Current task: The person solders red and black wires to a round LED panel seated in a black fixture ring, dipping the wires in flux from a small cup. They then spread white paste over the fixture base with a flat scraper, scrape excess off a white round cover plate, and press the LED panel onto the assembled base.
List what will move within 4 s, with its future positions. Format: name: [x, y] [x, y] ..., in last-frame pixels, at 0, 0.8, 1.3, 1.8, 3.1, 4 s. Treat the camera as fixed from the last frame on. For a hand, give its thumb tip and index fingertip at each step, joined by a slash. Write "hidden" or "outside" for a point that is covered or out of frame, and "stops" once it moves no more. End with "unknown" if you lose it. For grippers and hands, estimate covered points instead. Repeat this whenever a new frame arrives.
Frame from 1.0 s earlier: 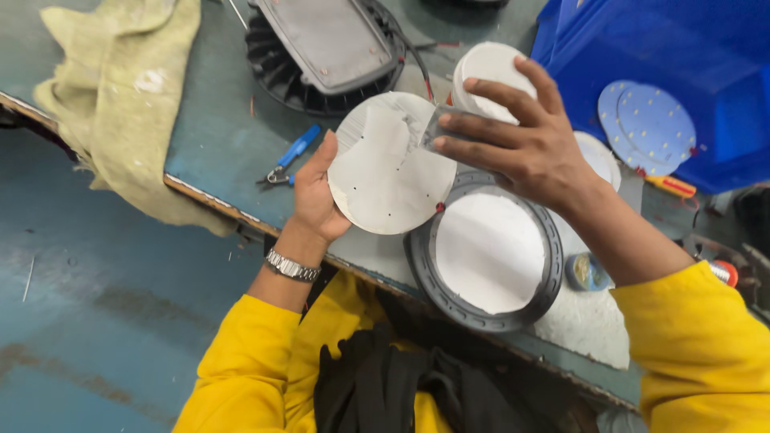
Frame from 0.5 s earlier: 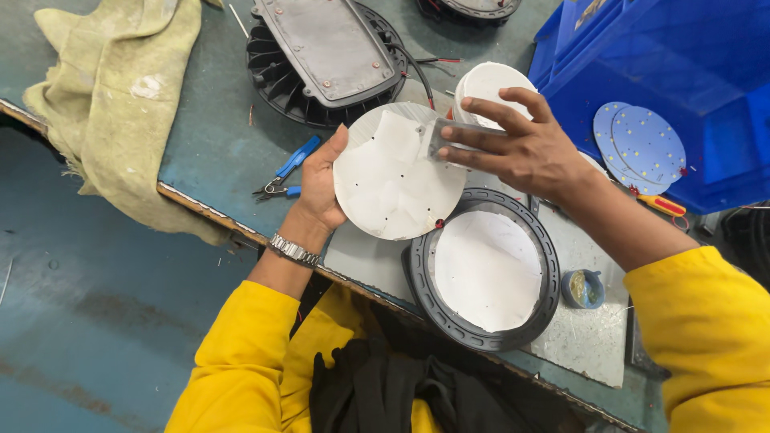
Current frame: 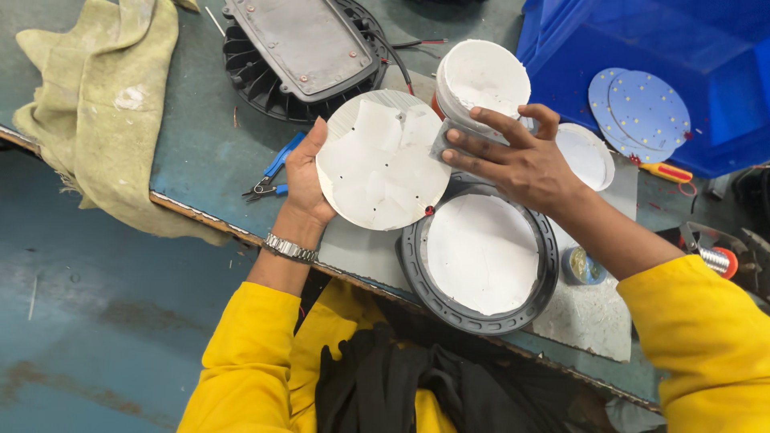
round LED panel with white back: [384, 160] [488, 203] [487, 252] [482, 250] [486, 246] [445, 250]
flat metal scraper: [460, 144] [690, 201] [728, 264] [657, 288] [583, 249] [528, 259]
left hand: [318, 119]/[368, 115] [493, 245]/[501, 176] [543, 319]/[555, 264] [550, 343]/[536, 261] [460, 304]/[443, 264] [389, 235]/[369, 194]
right hand: [472, 172]/[446, 157] [679, 196]/[689, 167] [716, 284]/[740, 260] [658, 301]/[653, 269] [559, 263]/[561, 223] [547, 286]/[528, 290]

